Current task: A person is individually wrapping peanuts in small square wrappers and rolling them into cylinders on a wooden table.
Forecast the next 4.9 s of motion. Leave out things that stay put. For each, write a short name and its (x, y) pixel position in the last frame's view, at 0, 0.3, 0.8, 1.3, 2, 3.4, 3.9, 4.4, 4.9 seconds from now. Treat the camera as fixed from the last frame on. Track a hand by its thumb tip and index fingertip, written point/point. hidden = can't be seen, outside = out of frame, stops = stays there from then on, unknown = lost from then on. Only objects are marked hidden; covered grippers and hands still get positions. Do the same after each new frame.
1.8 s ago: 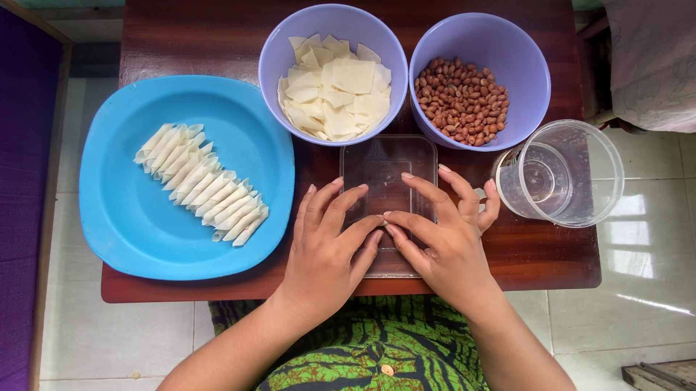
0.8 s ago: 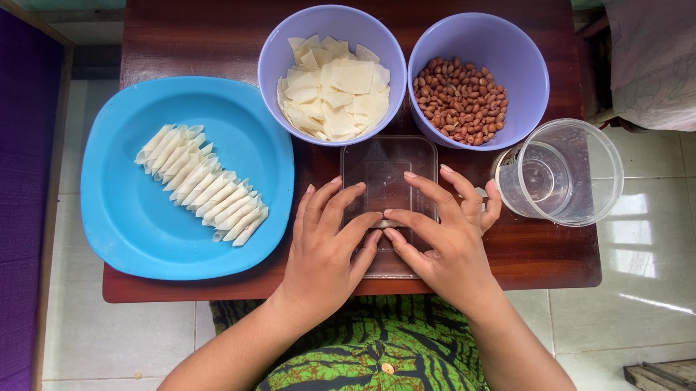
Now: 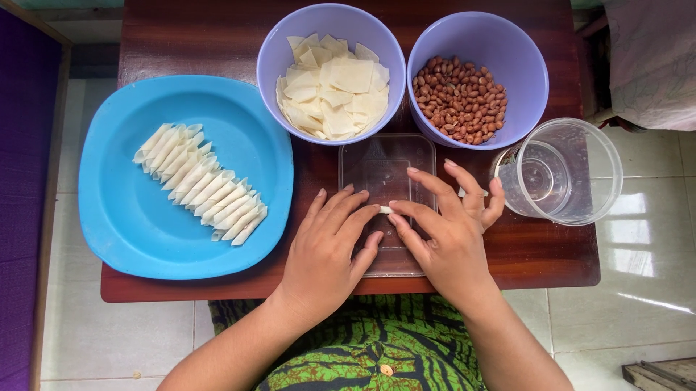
white rolled peanut wrapper: (386, 210) (383, 222) (390, 231) (392, 242) (329, 280) (168, 180) (171, 182) hidden hidden
left hand: (378, 233)/(376, 208) (377, 233)/(376, 204) (382, 238)/(385, 216) (383, 250)/(383, 239) (342, 293)/(340, 269) (165, 186)/(169, 179) (167, 186)/(169, 183) (216, 167)/(213, 161) (316, 105)/(302, 104)
right hand: (394, 215)/(394, 209) (386, 226)/(388, 224) (389, 235)/(392, 233) (394, 252)/(394, 236) (348, 279)/(341, 272) (172, 184)/(173, 178) (174, 182)/(175, 182) (329, 102)/(316, 100) (345, 113)/(339, 111)

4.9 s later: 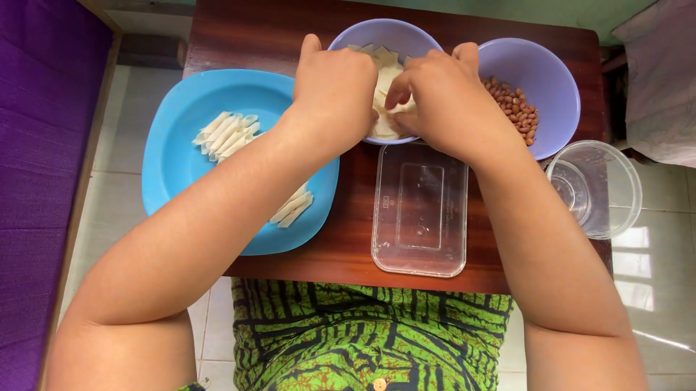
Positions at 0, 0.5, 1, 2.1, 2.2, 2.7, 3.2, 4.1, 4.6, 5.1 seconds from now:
small white square wrapper: hidden hidden (395, 70) (400, 92) (400, 88) (396, 80) (428, 220) (418, 218) stops
left hand: (367, 107)/(355, 105) (358, 92)/(354, 106) (388, 66)/(376, 79) (385, 85)/(380, 86) (386, 84)/(381, 86) (381, 69)/(378, 78) (430, 221)/(431, 223) (404, 218)/(410, 212) (414, 228)/(416, 222) (447, 212)/(442, 214)
right hand: (397, 116)/(391, 114) (403, 100)/(389, 109) (399, 74)/(403, 77) (416, 79)/(412, 86) (418, 81)/(413, 86) (412, 86)/(404, 70) (439, 221)/(430, 178) (435, 244)/(432, 228) (432, 238)/(430, 233) (498, 208)/(497, 198)

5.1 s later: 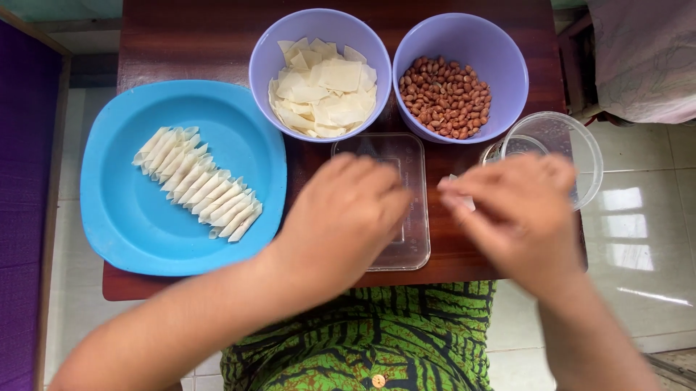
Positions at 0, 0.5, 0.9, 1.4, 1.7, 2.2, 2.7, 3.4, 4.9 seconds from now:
left hand: (394, 208)/(388, 210) (425, 66)/(434, 81) (431, 70)/(433, 89) (426, 74)/(430, 92) (428, 85)/(447, 96) (371, 227)/(372, 215) (371, 225)/(375, 211) (368, 220)/(369, 204) (373, 227)/(370, 220)
right hand: (445, 197)/(441, 187) (473, 83)/(465, 93) (457, 85)/(469, 95) (465, 86)/(470, 99) (459, 77)/(484, 90) (392, 234)/(387, 222) (388, 222)/(381, 215) (386, 225)/(381, 219) (379, 228)/(382, 222)

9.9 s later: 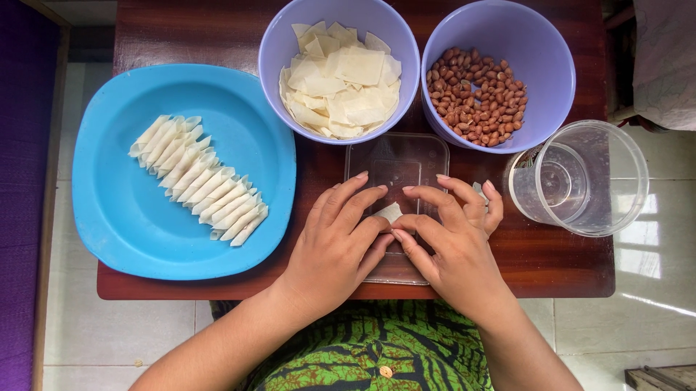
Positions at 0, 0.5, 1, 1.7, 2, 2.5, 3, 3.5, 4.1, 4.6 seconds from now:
right hand: (398, 232)/(398, 230) (398, 233)/(397, 234) (399, 227)/(398, 226) (398, 226)/(397, 223) (398, 225)/(400, 227) (398, 222)/(400, 224) (426, 233)/(435, 215) (512, 204)/(551, 209) (538, 195)/(561, 217) (455, 234)/(453, 225)

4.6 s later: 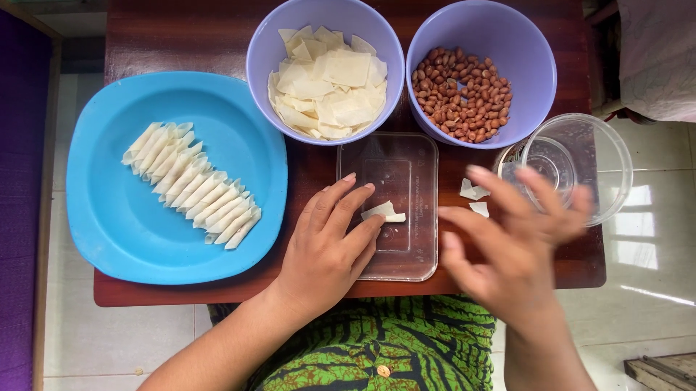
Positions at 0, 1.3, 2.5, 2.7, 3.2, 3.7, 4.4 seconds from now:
left hand: (372, 227)/(378, 220) (373, 225)/(380, 212) (371, 226)/(381, 206) (372, 226)/(380, 205) (372, 224)/(374, 200) (373, 225)/(380, 203) (373, 226)/(381, 203)
right hand: (445, 230)/(443, 221) (387, 221)/(394, 224) (391, 210)/(389, 211) (391, 211)/(390, 206) (391, 206)/(390, 206) (391, 209)/(389, 199) (392, 208)/(390, 198)

